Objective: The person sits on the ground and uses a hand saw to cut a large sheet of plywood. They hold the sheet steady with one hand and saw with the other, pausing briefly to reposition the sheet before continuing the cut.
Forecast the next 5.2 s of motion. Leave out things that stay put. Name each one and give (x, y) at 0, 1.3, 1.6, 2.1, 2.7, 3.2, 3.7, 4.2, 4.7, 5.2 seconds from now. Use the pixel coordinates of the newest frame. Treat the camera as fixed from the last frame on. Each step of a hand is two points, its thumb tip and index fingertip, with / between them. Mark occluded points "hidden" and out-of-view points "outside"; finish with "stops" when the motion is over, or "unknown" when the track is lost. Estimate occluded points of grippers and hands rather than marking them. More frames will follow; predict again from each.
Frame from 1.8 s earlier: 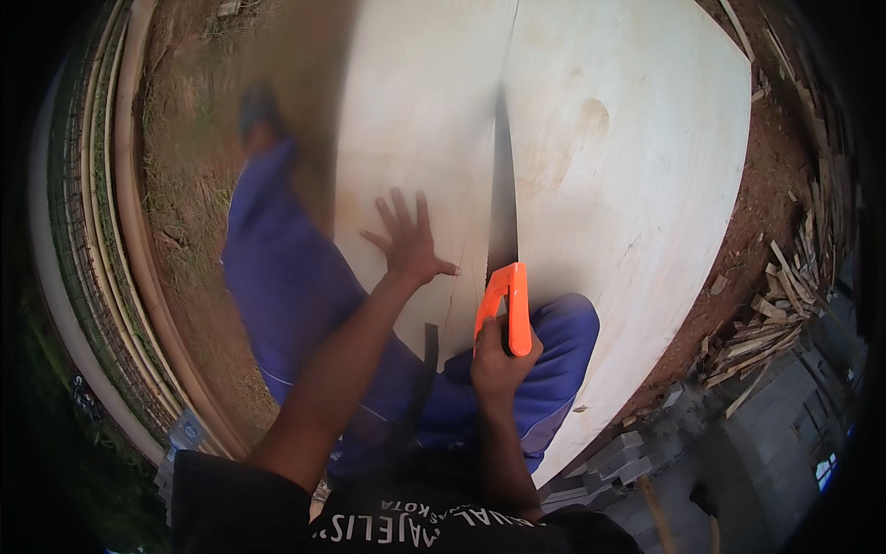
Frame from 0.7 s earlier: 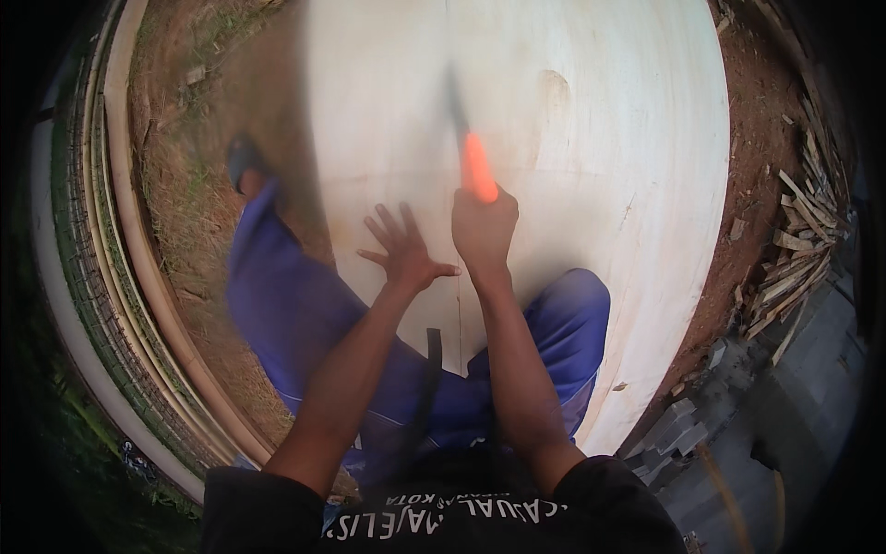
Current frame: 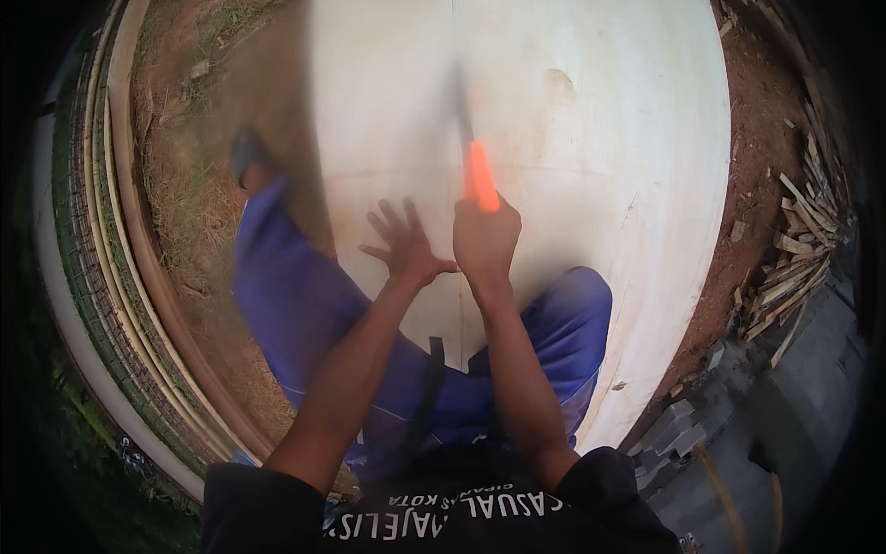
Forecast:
hand saw with orange handle: (475, 150) (481, 113) (483, 259) (482, 250) (485, 167) (480, 150) (481, 124) (476, 113) stops
right hand: (468, 201)/(473, 204) (472, 185)/(477, 199) (480, 303)/(486, 271) (479, 303)/(485, 270) (477, 220)/(479, 230) (472, 204)/(475, 213) (473, 173)/(477, 184) (468, 154)/(471, 168) (471, 146)/(477, 161) (471, 160)/(477, 175)

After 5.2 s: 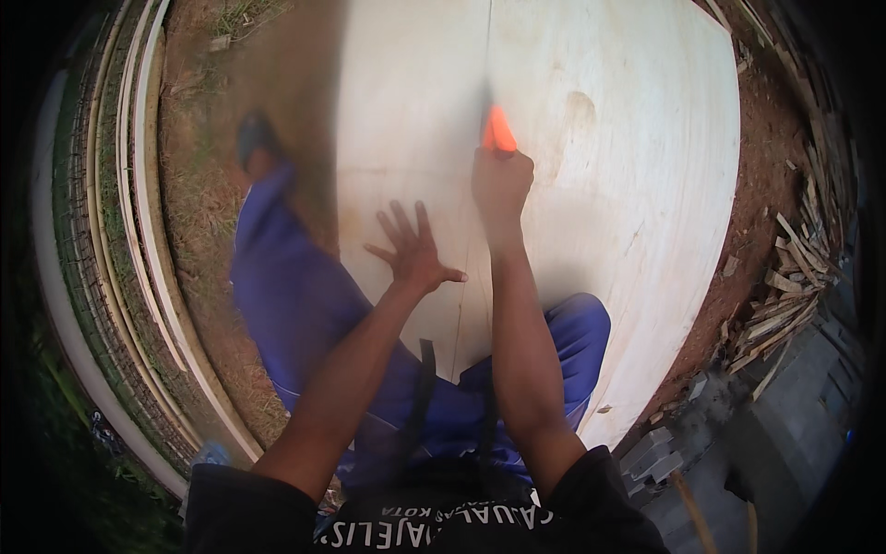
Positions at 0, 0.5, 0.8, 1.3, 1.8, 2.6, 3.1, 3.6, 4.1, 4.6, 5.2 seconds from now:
hand saw with orange handle: (496, 122) (494, 120) (494, 262) (491, 257) (494, 248) (492, 213) (491, 216) (495, 235) (492, 257) (490, 271) (491, 254)
right hand: (484, 168)/(489, 184) (482, 167)/(486, 181) (491, 333)/(494, 307) (486, 326)/(486, 313) (490, 302)/(491, 317) (483, 273)/(479, 274) (481, 276)/(476, 271) (486, 294)/(483, 293) (487, 316)/(486, 316) (484, 335)/(482, 321) (485, 319)/(482, 313)

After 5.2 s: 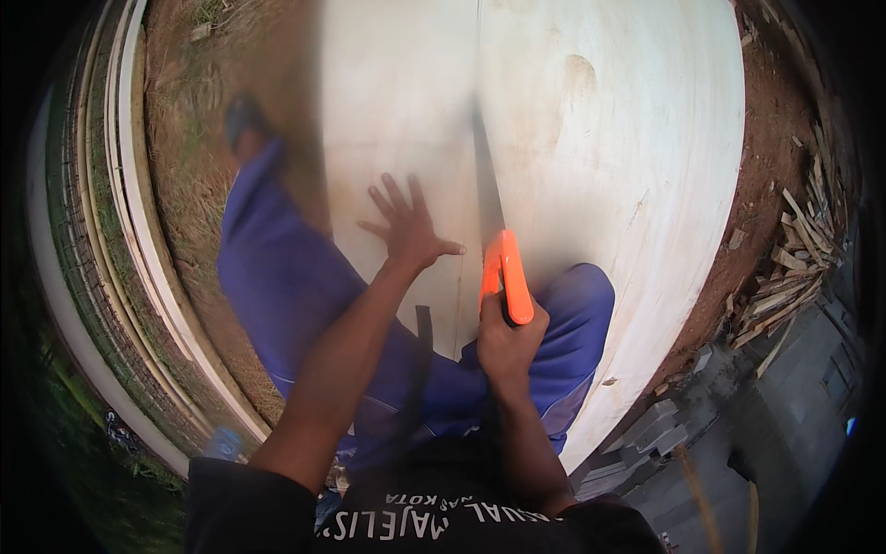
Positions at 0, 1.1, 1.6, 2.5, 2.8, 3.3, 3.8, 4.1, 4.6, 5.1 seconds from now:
hand saw with orange handle: (496, 227) (499, 137) (499, 122) (496, 154) (493, 261) (493, 266) (494, 277) (492, 153) (491, 175) (496, 200)
right hand: (489, 295)/(485, 290) (485, 178)/(490, 193) (485, 158)/(490, 173) (485, 206)/(488, 217) (490, 316)/(488, 309) (490, 324)/(488, 328) (490, 331)/(492, 307) (484, 206)/(488, 219) (478, 231)/(479, 235) (489, 259)/(489, 269)

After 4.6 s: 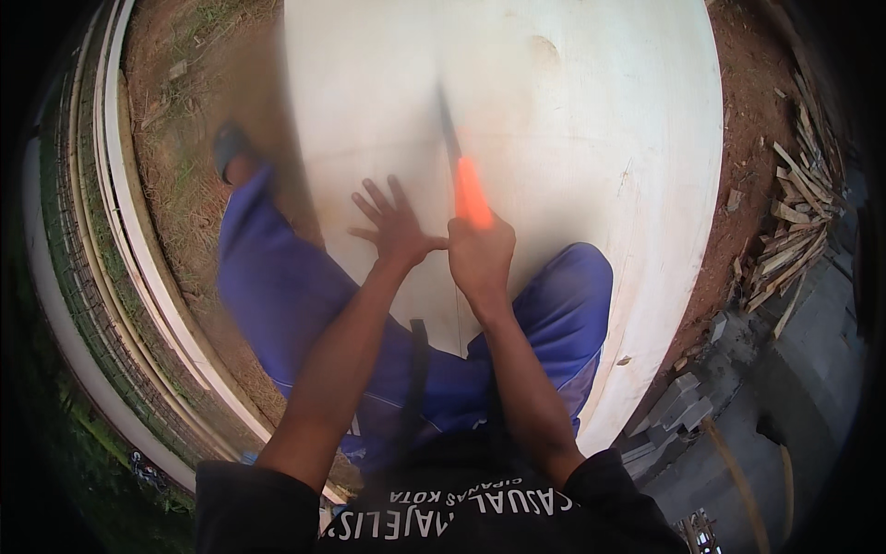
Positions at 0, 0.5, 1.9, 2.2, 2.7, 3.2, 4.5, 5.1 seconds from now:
hand saw with orange handle: (462, 165) (471, 189) (466, 143) (469, 178) (474, 158) (464, 148) (476, 265) (467, 159)
right hand: (458, 222)/(459, 226) (473, 249)/(474, 258) (461, 191)/(468, 204) (469, 231)/(472, 243) (472, 208)/(477, 221) (460, 195)/(464, 208) (481, 314)/(477, 308) (464, 208)/(466, 217)

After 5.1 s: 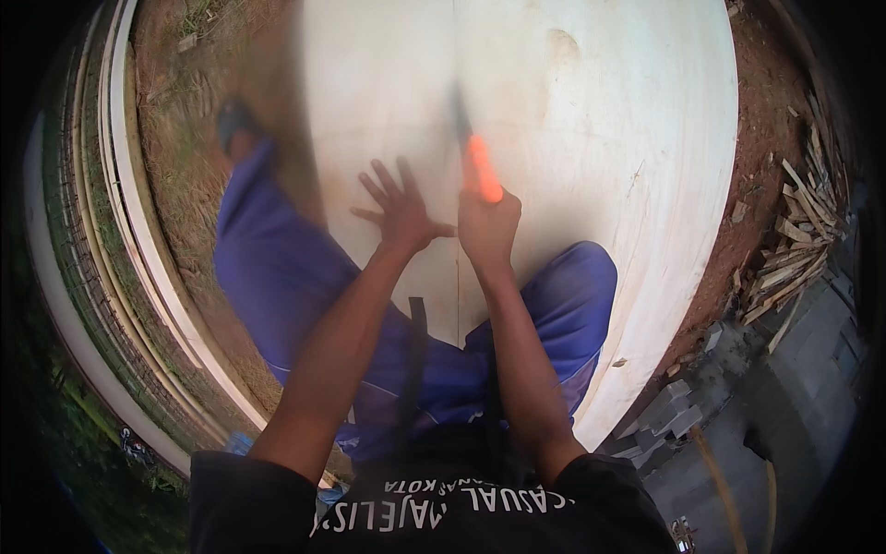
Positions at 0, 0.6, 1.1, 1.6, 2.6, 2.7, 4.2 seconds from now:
hand saw with orange handle: (473, 145) (470, 125) (470, 134) (473, 182) (470, 164) (471, 159) (485, 151)
right hand: (468, 195)/(470, 204) (462, 167)/(464, 174) (462, 186)/(467, 196) (468, 232)/(466, 234) (461, 205)/(462, 210) (460, 201)/(461, 206) (485, 185)/(479, 181)

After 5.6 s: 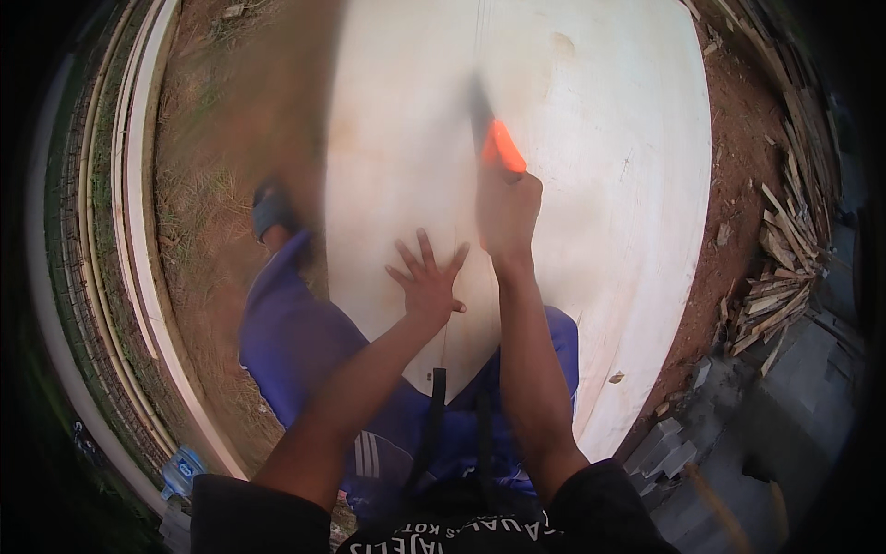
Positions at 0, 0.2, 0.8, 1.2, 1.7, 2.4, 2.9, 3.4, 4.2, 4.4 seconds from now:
hand saw with orange handle: (496, 133) (500, 208) (498, 135) (497, 222) (496, 218) (501, 111) (504, 106) (505, 111) (492, 162) (490, 139)
right hand: (490, 184)/(490, 199) (492, 247)/(488, 243) (491, 172)/(493, 176) (491, 257)/(484, 241) (489, 259)/(488, 256) (485, 161)/(490, 175) (488, 151)/(492, 167) (490, 152)/(495, 170) (480, 198)/(482, 210) (475, 197)/(478, 211)

